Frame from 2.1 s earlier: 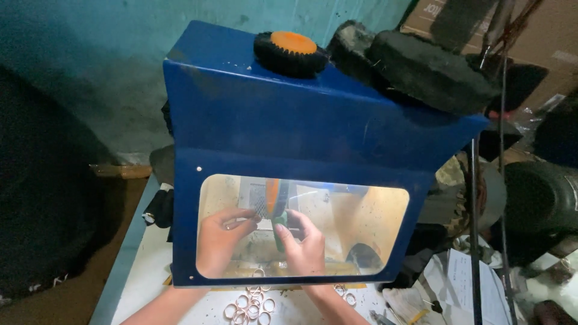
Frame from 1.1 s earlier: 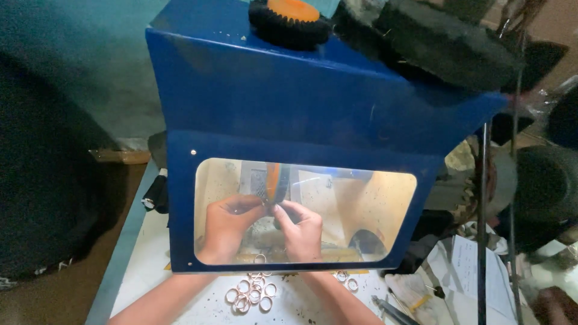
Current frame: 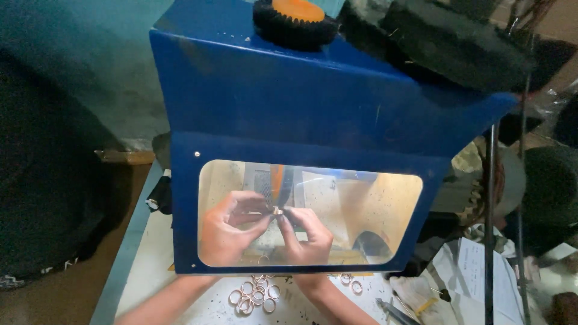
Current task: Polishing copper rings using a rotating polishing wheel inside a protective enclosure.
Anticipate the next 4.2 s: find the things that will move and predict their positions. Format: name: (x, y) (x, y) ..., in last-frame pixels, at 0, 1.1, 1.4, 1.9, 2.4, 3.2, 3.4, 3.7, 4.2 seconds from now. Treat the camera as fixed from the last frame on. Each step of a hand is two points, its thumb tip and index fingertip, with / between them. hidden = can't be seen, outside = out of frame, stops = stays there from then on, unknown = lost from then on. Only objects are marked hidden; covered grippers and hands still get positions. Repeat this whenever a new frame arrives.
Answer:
copper ring: (277, 211) (270, 203) (279, 214) (275, 208) (271, 204) (276, 216) (277, 213) (272, 206) (270, 202)
left hand: (275, 220)/(264, 196) (267, 210)/(251, 188) (274, 224)/(258, 195) (276, 210)/(258, 192) (268, 209)/(253, 191) (274, 225)/(260, 202) (275, 222)/(259, 200) (270, 210)/(254, 192) (267, 208)/(252, 190)
right hand: (279, 218)/(280, 207) (273, 205)/(271, 202) (279, 220)/(280, 212) (281, 214)/(277, 207) (273, 211)/(272, 204) (277, 221)/(279, 212) (278, 220)/(278, 211) (277, 211)/(275, 206) (272, 209)/(269, 206)

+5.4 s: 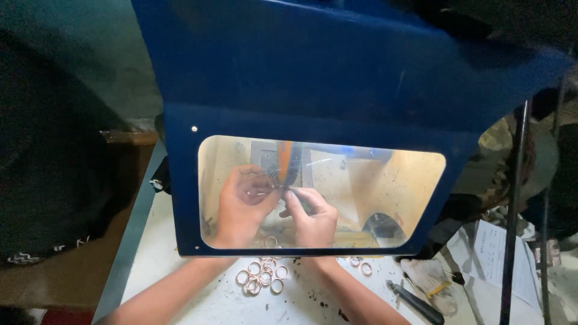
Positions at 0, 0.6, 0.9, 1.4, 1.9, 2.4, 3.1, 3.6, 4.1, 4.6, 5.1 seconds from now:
left hand: (279, 193)/(262, 173) (275, 190)/(259, 171) (274, 190)/(257, 170) (281, 207)/(267, 184) (280, 195)/(262, 178) (277, 193)/(262, 174) (278, 193)/(261, 174) (279, 191)/(262, 172) (276, 188)/(259, 172) (280, 190)/(263, 173) (281, 188)/(269, 176)
right hand: (287, 192)/(285, 186) (279, 190)/(279, 182) (279, 190)/(279, 183) (283, 202)/(288, 190) (286, 193)/(284, 187) (285, 190)/(284, 185) (284, 191)/(284, 186) (286, 191)/(284, 186) (280, 190)/(281, 185) (275, 200)/(282, 194) (279, 196)/(281, 189)

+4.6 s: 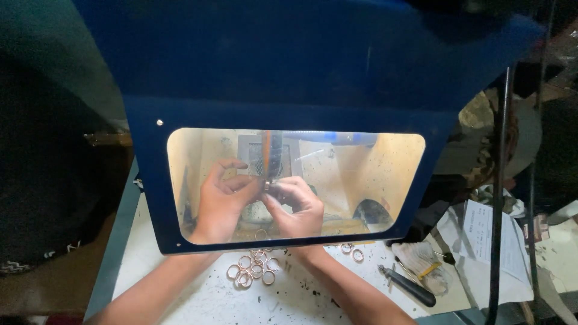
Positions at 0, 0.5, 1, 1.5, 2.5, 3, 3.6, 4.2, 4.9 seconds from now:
left hand: (263, 182)/(246, 166) (264, 179)/(252, 168) (264, 180)/(253, 169) (267, 180)/(258, 171) (264, 193)/(251, 183) (265, 178)/(251, 176) (263, 179)/(253, 178) (264, 179)/(257, 177) (265, 180)/(258, 176)

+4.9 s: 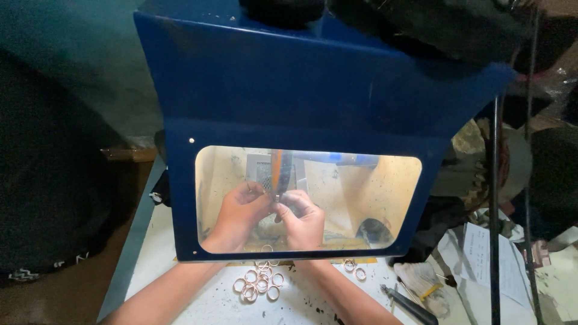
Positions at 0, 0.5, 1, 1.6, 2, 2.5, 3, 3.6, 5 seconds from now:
left hand: (275, 196)/(269, 192) (276, 192)/(271, 198) (273, 190)/(268, 195) (274, 206)/(264, 204) (278, 197)/(268, 198) stops
right hand: (271, 203)/(274, 196) (273, 201)/(270, 201) (274, 200)/(272, 201) (279, 212)/(277, 205) (279, 206)/(278, 203) (279, 199)/(277, 201) stops

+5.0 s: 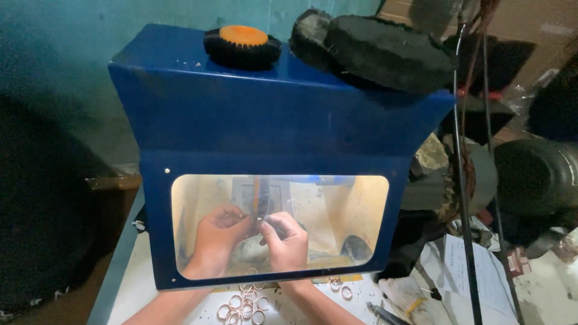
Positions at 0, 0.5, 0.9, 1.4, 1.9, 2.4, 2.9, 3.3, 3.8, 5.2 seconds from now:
left hand: (258, 218)/(246, 219) (261, 217)/(250, 221) (260, 215)/(251, 217) (259, 216)/(250, 218) (257, 215)/(250, 218) (257, 239)/(252, 233) (261, 225)/(252, 218) (257, 218)/(247, 214) (253, 216)/(243, 212) (258, 217)/(247, 217)
right hand: (260, 221)/(257, 225) (259, 221)/(259, 223) (259, 219)/(257, 221) (260, 220)/(258, 223) (259, 222)/(257, 222) (263, 233)/(262, 223) (264, 225)/(259, 221) (259, 220)/(251, 218) (256, 219)/(250, 215) (258, 222)/(259, 220)

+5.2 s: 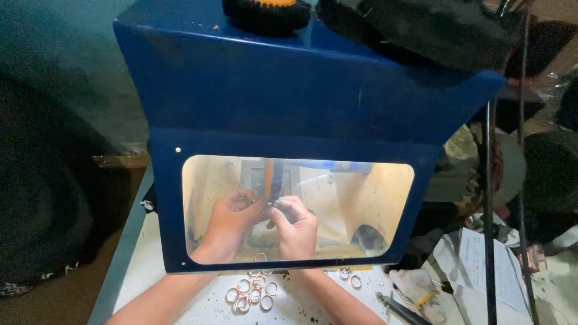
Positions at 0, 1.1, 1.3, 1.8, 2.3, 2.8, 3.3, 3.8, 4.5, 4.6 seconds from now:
copper ring: (269, 205) (268, 206) (268, 205) (269, 205) (268, 204) (270, 203) (269, 203) (269, 203) (272, 220) (272, 222)
left hand: (267, 201)/(255, 200) (268, 203)/(259, 200) (266, 202)/(257, 199) (267, 203)/(258, 201) (269, 202)/(260, 200) (268, 202)/(260, 200) (268, 202)/(258, 199) (268, 202)/(258, 201) (265, 228)/(261, 211) (267, 229)/(262, 213)
right hand: (267, 206)/(267, 204) (265, 209)/(267, 204) (267, 208)/(265, 203) (264, 211)/(266, 204) (266, 209)/(265, 203) (268, 208)/(266, 204) (267, 207)/(265, 203) (266, 209)/(265, 203) (275, 224)/(272, 216) (275, 223)/(271, 215)

